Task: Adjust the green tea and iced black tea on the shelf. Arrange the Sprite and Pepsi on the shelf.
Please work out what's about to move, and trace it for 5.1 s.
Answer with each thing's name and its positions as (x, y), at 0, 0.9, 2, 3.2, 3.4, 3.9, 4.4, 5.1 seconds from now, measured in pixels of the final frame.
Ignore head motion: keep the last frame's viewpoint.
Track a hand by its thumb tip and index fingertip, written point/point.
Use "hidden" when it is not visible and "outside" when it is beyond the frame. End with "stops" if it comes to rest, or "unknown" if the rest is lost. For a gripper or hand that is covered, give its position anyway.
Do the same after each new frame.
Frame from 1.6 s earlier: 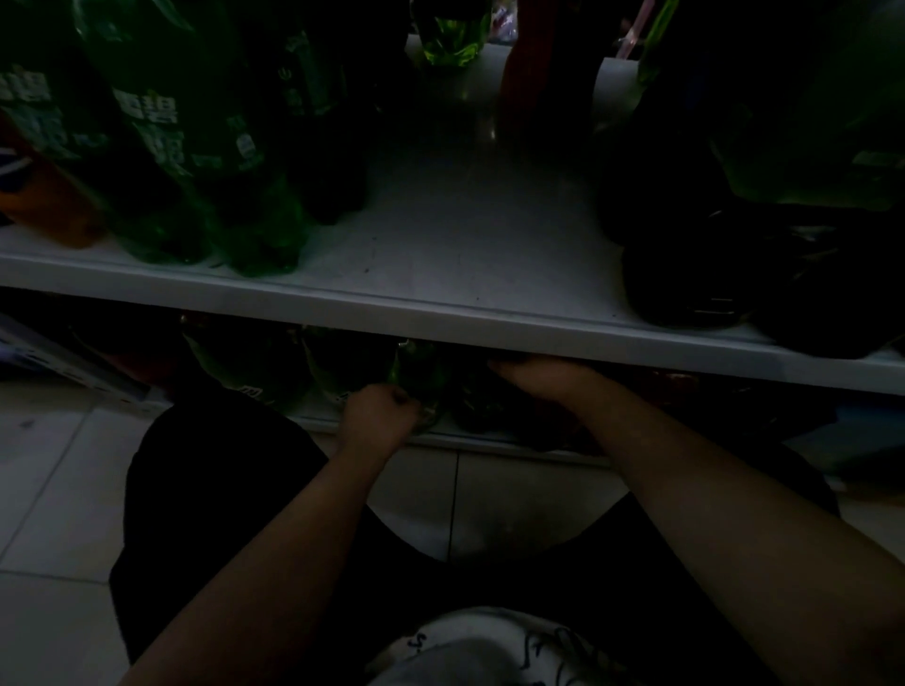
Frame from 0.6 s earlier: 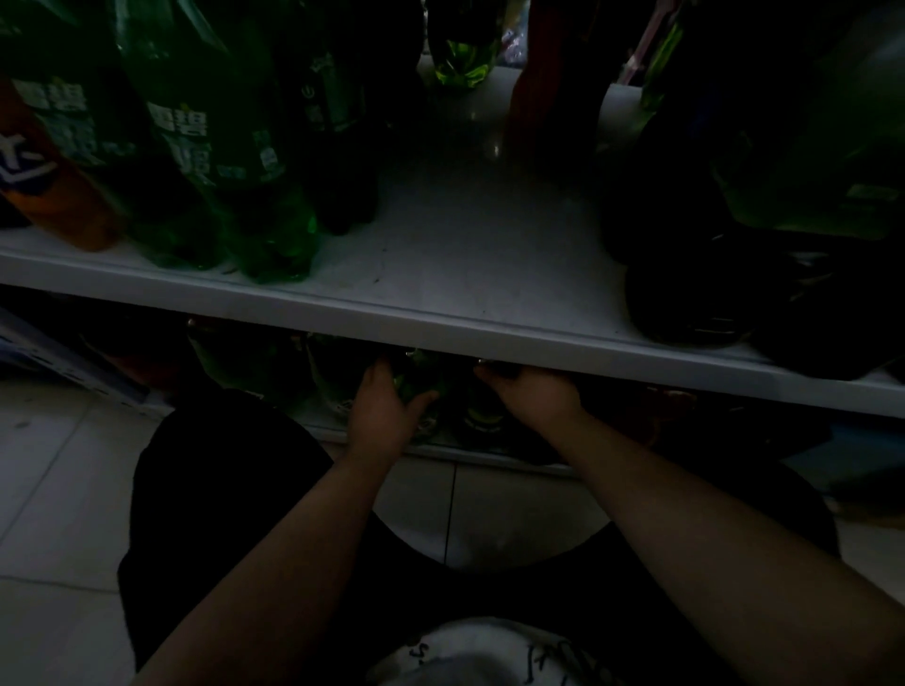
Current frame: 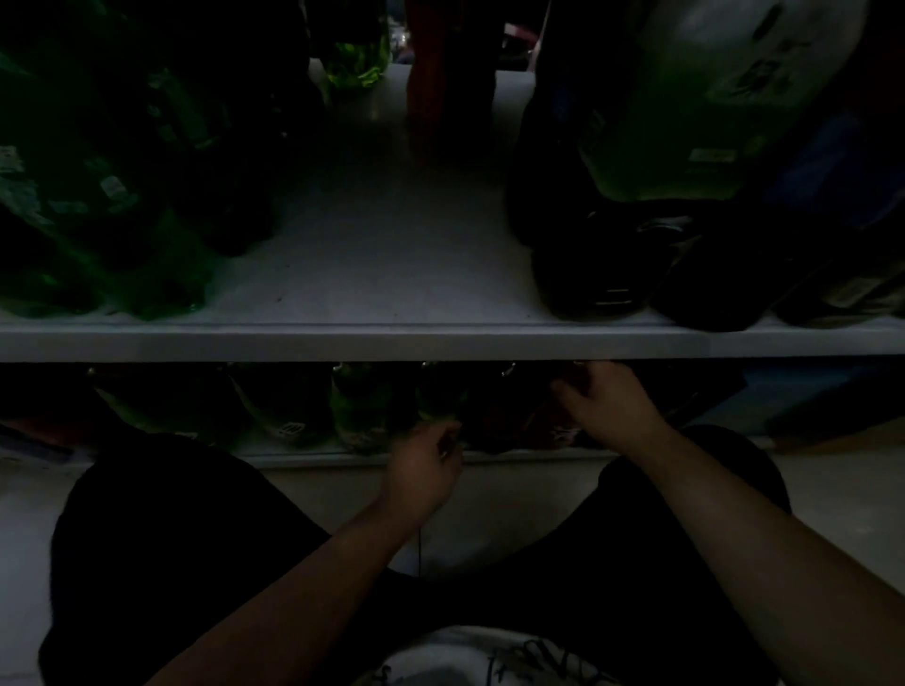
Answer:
large green tea bottle: (672, 141) (672, 141) (672, 141) (660, 151) (666, 145) (674, 141) (773, 116) (773, 116)
large red-label iced black tea bottle: (806, 184) (806, 184) (806, 184) (832, 164) (849, 146) (858, 152) outside outside
left hand: (452, 449)/(456, 423) (455, 487)/(459, 471) (627, 343)/(627, 325) (706, 199)/outside (713, 209)/outside (716, 121)/(618, 15) unknown
right hand: (553, 384)/(561, 357) (517, 363)/(531, 333) (863, 295)/(843, 286) (747, 212)/outside (754, 208)/outside (811, 181)/outside outside unknown

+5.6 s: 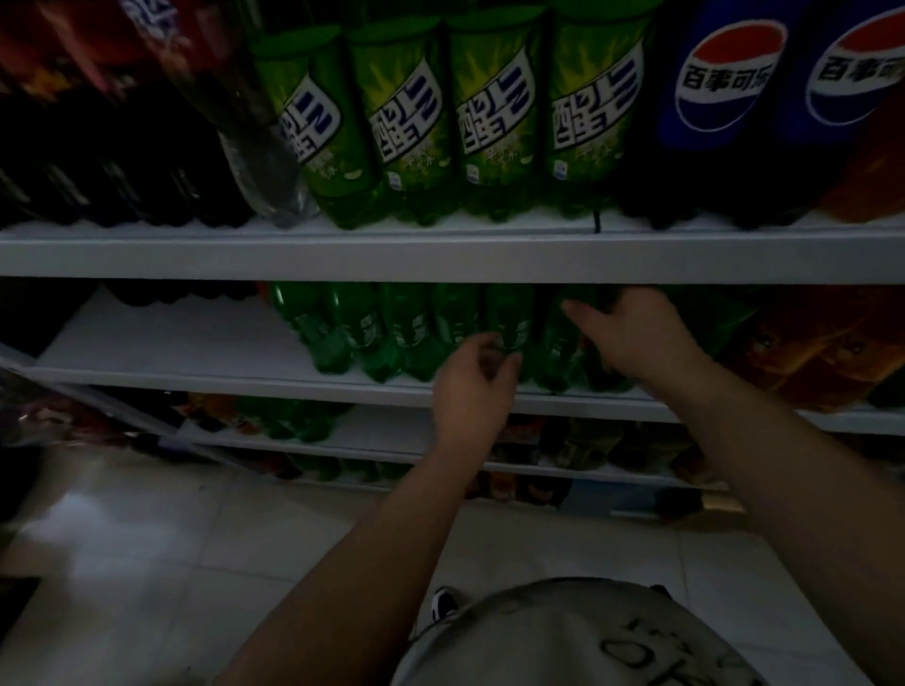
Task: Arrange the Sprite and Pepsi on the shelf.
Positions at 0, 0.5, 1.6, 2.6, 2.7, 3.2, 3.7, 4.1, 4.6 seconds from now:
green Sprite bottle: (410, 331) (410, 331) (410, 331) hidden hidden (401, 332) (379, 351) stops
green Sprite bottle: (509, 325) (516, 341) (514, 337) (455, 331) (455, 331) (487, 343) (449, 339) stops
green Sprite bottle: (560, 344) (566, 342) (569, 346) (468, 344) stops
left hand: (515, 349)/(492, 333) (531, 288)/(501, 320) (517, 286)/(518, 281) (432, 302)/(437, 298) (380, 305)/(385, 304) (394, 297)/(369, 313) (398, 304)/(388, 291) (404, 289)/(390, 270) (412, 286)/(401, 270)
right hand: (564, 296)/(584, 309) (562, 285)/(582, 266) (576, 296)/(596, 311) (520, 353)/(514, 339) (490, 332)/(478, 311) (451, 283)/(458, 285) (438, 280)/(446, 288) (440, 276)/(438, 277) (455, 283)/(445, 283)

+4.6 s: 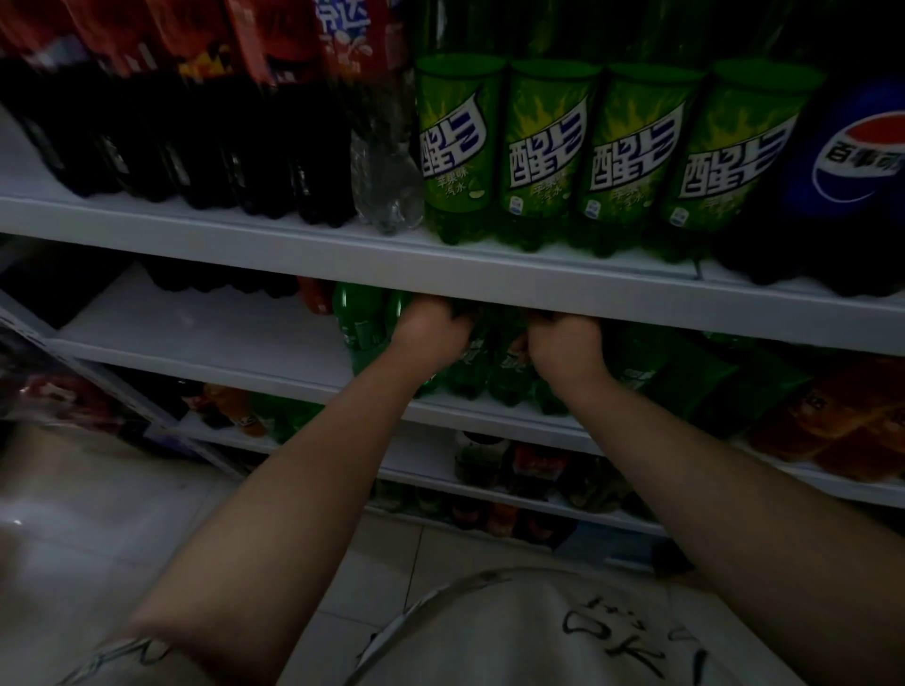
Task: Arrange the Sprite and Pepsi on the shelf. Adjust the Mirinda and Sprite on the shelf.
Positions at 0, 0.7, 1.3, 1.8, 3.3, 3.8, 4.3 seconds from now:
green Sprite bottle: (397, 308) (397, 308) (397, 308) (396, 346) (399, 345) stops
green Sprite bottle: (430, 368) (436, 364) (447, 363) (457, 361) stops
green Sprite bottle: (511, 359) (512, 364) (538, 352) stops
left hand: (481, 308)/(468, 291) (480, 311)/(466, 304) (369, 367)/(336, 347) (371, 353)/(353, 321) (381, 366)/(355, 340) stops
right hand: (527, 311)/(522, 310) (526, 305)/(522, 308) (423, 330)/(423, 290) (387, 296)/(397, 312) (390, 292)/(404, 295) (401, 292)/(405, 294) (409, 295)/(410, 304)

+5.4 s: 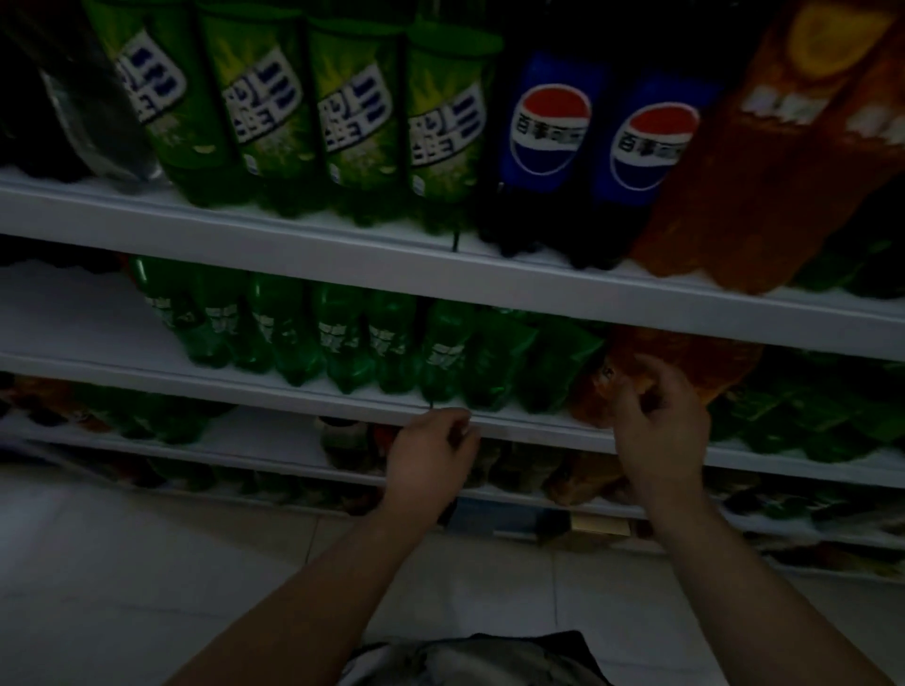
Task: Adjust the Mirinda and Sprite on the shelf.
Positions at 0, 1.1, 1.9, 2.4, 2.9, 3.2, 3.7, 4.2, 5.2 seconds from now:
green 7-Up bottle: (556, 365) (583, 375) (570, 376) (560, 377) (561, 375) (562, 377) (565, 376) (560, 375) (561, 358)
orange Mirinda bottle: (611, 375) (611, 375) (611, 375) (611, 375) (611, 375) (611, 375) (611, 375) (611, 375) (631, 377)
orange Mirinda bottle: (707, 371) (707, 371) (707, 371) (707, 371) (707, 371) (707, 371) (707, 371) (707, 371) (702, 395)
left hand: (474, 427)/(464, 411) (534, 316)/(510, 340) (539, 329)/(518, 314) (533, 326)/(502, 326) (550, 322)/(515, 322) (559, 332)/(512, 338) (538, 336)/(511, 344) (540, 333)/(505, 316) (687, 356)/(660, 334)
right hand: (623, 373)/(628, 355) (576, 330)/(610, 359) (584, 341)/(586, 343) (569, 343)/(578, 326) (571, 343)/(589, 312) (572, 342)/(585, 328) (575, 337)/(583, 327) (572, 336)/(589, 320) (724, 367)/(765, 339)

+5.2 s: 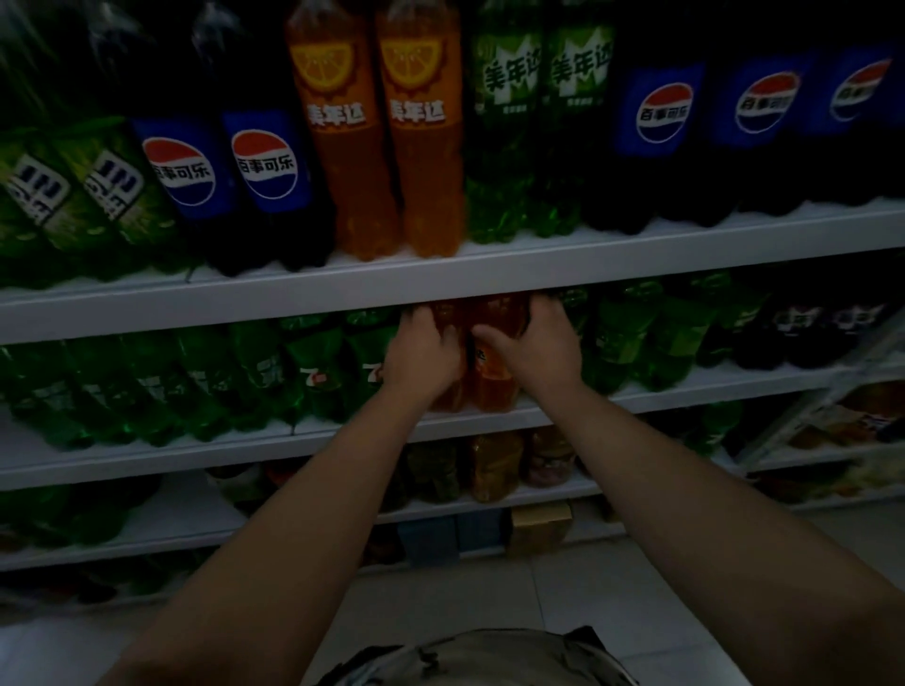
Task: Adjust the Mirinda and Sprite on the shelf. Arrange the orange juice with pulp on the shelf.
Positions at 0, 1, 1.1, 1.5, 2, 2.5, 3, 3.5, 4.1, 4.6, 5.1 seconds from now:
green Mirinda bottle: (573, 318) (573, 318) (573, 318) (573, 318) (573, 318) (573, 318) (573, 318) (579, 337) (584, 343) (577, 341) (571, 348)
left hand: (449, 323)/(432, 311) (460, 325)/(432, 311) (461, 329)/(438, 318) (460, 326)/(435, 306) (468, 328)/(422, 324) (484, 371)/(485, 348) (571, 325)/(553, 290) (601, 308)/(555, 291) (604, 312)/(575, 307) (606, 306)/(548, 288) (602, 309)/(564, 306)
right hand: (474, 324)/(520, 293) (493, 325)/(495, 299) (491, 325)/(490, 298) (479, 324)/(491, 304) (486, 326)/(499, 299) (590, 394)/(596, 379) (650, 305)/(678, 282) (626, 299)/(652, 270) (620, 297)/(650, 297) (636, 297)/(635, 271) (634, 300)/(638, 274)

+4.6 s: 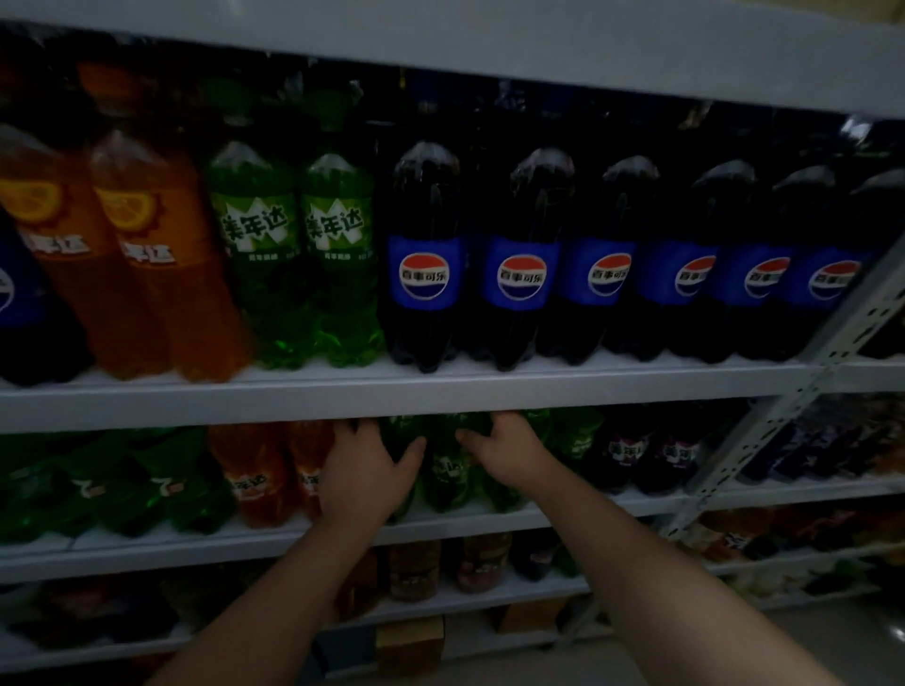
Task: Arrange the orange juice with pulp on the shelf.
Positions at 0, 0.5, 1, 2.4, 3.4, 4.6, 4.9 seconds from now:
green Mirinda bottle: (506, 481) (506, 481) (506, 481) (517, 454) stops
left hand: (419, 435)/(369, 408) (413, 438)/(382, 429) (408, 444)/(370, 426) (521, 482)/(497, 447) (528, 488)/(497, 450) (529, 505)/(514, 486) (527, 485)/(512, 466)
right hand: (450, 428)/(458, 398) (450, 430)/(464, 399) (434, 438)/(463, 418) (545, 435)/(551, 416) (543, 498)/(532, 460) (590, 451)/(599, 436) (566, 408)/(612, 394)

